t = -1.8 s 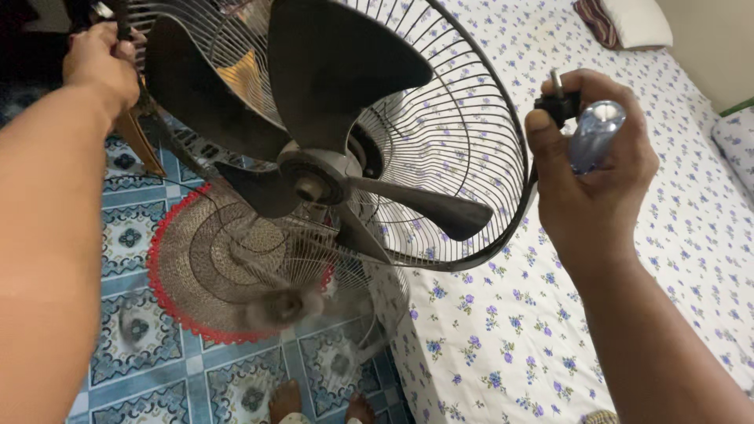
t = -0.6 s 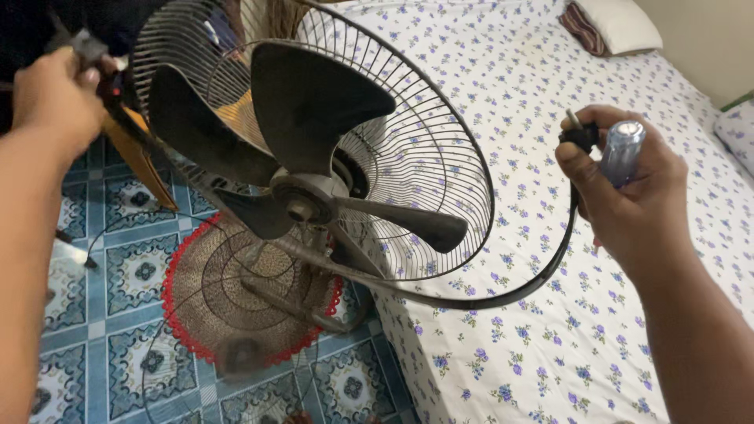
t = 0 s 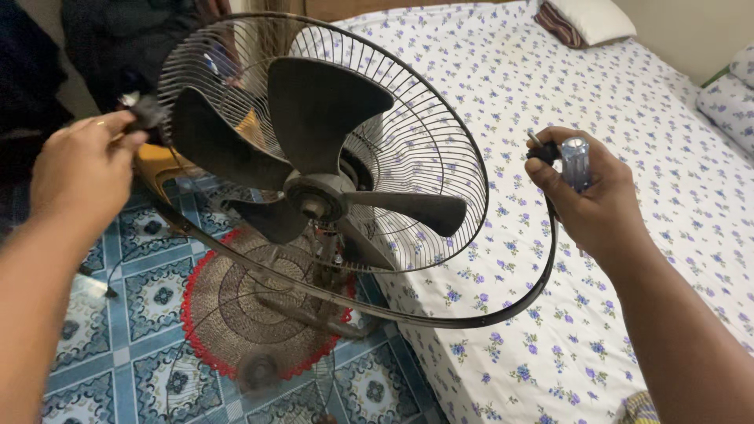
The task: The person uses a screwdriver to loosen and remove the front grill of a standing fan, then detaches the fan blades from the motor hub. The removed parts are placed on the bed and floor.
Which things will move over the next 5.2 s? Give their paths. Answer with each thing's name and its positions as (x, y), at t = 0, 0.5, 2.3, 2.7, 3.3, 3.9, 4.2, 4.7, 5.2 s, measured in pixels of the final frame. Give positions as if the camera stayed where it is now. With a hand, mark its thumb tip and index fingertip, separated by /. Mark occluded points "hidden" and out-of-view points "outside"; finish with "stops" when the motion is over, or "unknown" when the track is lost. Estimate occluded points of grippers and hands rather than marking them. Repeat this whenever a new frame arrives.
black plastic rim ring: (359, 306) (408, 329) (700, 372) outside (569, 315) (497, 325) (489, 327) (471, 318) (492, 306)
red screwdriver with clear handle: (576, 171) (751, 195) hidden hidden outside outside outside outside outside
left hand: (143, 132)/(134, 120) (231, 68)/(228, 42) outside unknown
right hand: (530, 166)/(537, 147) (690, 167)/(693, 142) outside outside outside outside outside outside outside

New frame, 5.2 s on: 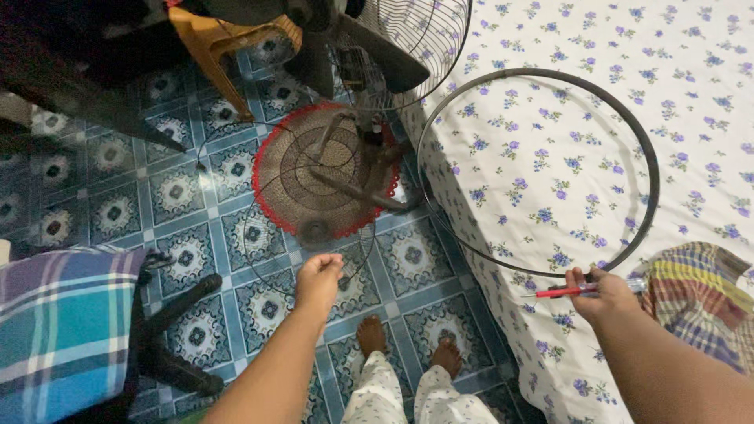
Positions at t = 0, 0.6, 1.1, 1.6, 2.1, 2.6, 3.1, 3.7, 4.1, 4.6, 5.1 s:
black plastic rim ring: (537, 174) (548, 176) (554, 164) (554, 164) hidden hidden hidden hidden hidden hidden hidden
wire front fan grill: (312, 234) (312, 234) (312, 234) (312, 234) (312, 234) (320, 224) (234, 164) (124, 131) (48, 159) outside outside
red screwdriver with clear handle: (586, 289) (591, 281) (472, 212) (386, 191) (399, 224) (408, 206) (352, 174) (302, 115) (288, 130) (234, 135) (84, 114)
left hand: (339, 261)/(340, 258) (321, 245)/(324, 242) (257, 215)/(264, 211) (226, 189)/(234, 190) (252, 227)/(257, 235) (262, 258)/(267, 262) (153, 207)/(165, 207) outside outside outside outside
right hand: (592, 268)/(586, 270) (600, 261)/(596, 260) (475, 191)/(485, 179) (376, 171)/(383, 163) (385, 207)/(389, 209) (396, 215)/(404, 215) (337, 162)/(336, 159) (273, 105)/(275, 96) (253, 124)/(253, 114) (179, 124)/(206, 138) (21, 124)/(29, 109)

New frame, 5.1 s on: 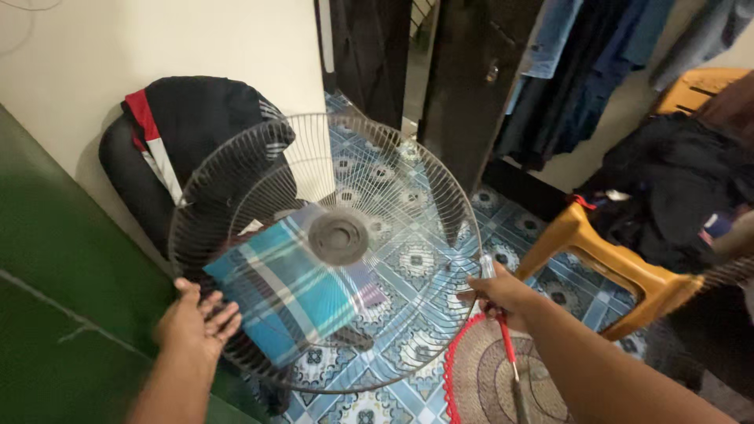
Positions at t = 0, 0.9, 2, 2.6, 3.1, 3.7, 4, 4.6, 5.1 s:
wire front fan grill: (328, 247) (302, 283) (291, 300) (303, 274) (261, 265) (254, 253) (262, 257) (260, 260) hidden
red screwdriver with clear handle: (500, 313) (438, 311) (434, 351) (382, 274) (321, 185) (313, 201) (346, 204) (484, 261) outside
left hand: (188, 279)/(204, 286) (200, 361)/(211, 364) (220, 393)/(231, 403) (253, 248)/(254, 261) (148, 214)/(149, 222) (173, 226)/(161, 227) (180, 234)/(170, 234) (315, 232)/(315, 229) (568, 314)/(572, 313)
right hand: (468, 283)/(474, 270) (415, 299)/(419, 279) (410, 331)/(415, 311) (381, 290)/(371, 272) (297, 197)/(277, 180) (280, 200)/(269, 175) (319, 191)/(321, 174) (472, 227)/(471, 218) outside

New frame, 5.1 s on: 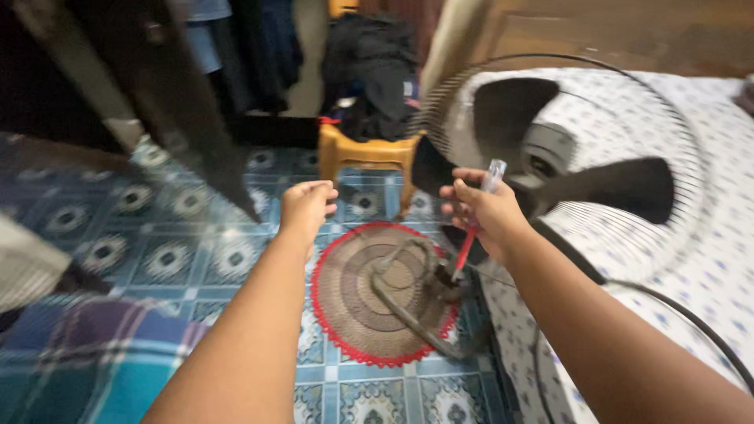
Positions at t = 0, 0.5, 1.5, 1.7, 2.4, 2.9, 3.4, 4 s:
red screwdriver with clear handle: (478, 219) (622, 305) (545, 232) (547, 229) (538, 213) (537, 211) (540, 208) (534, 206)
black fan blade assembly: (524, 183) (524, 183) (517, 176) (519, 173) (514, 173) stops
left hand: (326, 188)/(330, 186) (448, 201)/(447, 197) (489, 203)/(472, 168) (492, 205)/(473, 170) (491, 203)/(484, 178) (490, 194)/(479, 154) (554, 87)/(536, 83) (552, 98)/(536, 92)
right hand: (458, 185)/(455, 177) (605, 260)/(602, 257) (512, 212)/(558, 201) (507, 212)/(558, 198) (498, 211)/(547, 194) (495, 204)/(544, 192) (509, 195)/(535, 193) (506, 198)/(532, 194)

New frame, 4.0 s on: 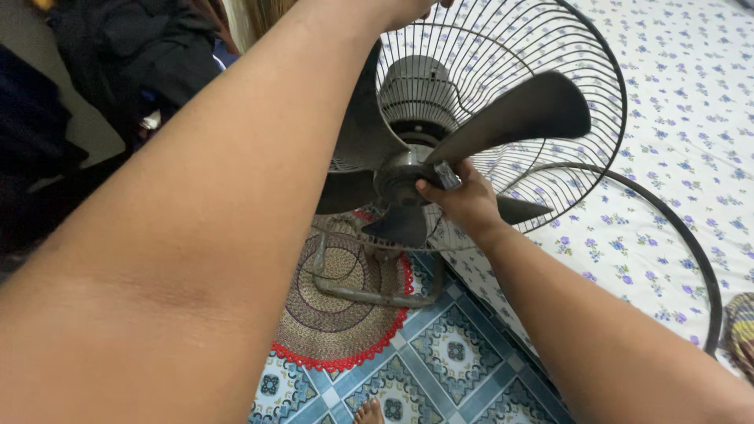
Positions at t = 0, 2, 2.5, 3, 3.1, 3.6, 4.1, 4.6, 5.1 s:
red screwdriver with clear handle: (450, 180) (436, 231) (441, 210) (441, 213) (445, 215) (431, 252) (437, 216) (439, 222) (432, 210)
black fan blade assembly: (412, 168) hidden (421, 158) (416, 159) (424, 159) (422, 159) (428, 155) stops
black hub nut: (409, 190) (424, 184) (425, 177) (419, 178) (426, 177) (423, 182) (425, 175) stops
right hand: (418, 187)/(440, 163) (423, 181)/(412, 202) (411, 189)/(433, 198) (406, 194)/(436, 196) (407, 195)/(440, 203) (441, 183)/(414, 205) (423, 172)/(416, 195) (425, 179)/(426, 198) (425, 172)/(414, 195)

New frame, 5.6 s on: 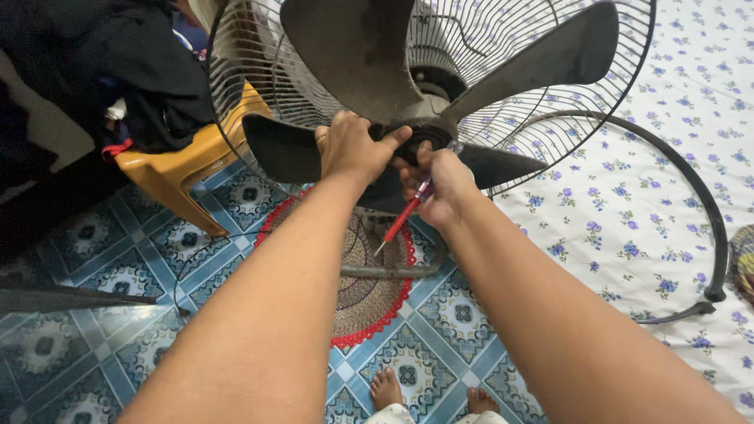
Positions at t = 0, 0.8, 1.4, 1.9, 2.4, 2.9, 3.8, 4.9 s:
red screwdriver with clear handle: (415, 203) (409, 210) (404, 210) (403, 208) (400, 192) (405, 209) (426, 194) (426, 199)
left hand: (411, 134)/(385, 125) (411, 132)/(382, 123) (413, 131)/(379, 121) (412, 130)/(375, 122) (413, 133)/(381, 120) (413, 132)/(380, 122) (413, 134)/(379, 120) (410, 132)/(368, 126)
right hand: (422, 144)/(413, 148) (444, 149)/(420, 160) (436, 142)/(417, 158) (439, 142)/(409, 155) (432, 140)/(413, 150) (436, 143)/(409, 159) (422, 149)/(416, 173) (427, 148)/(424, 165)

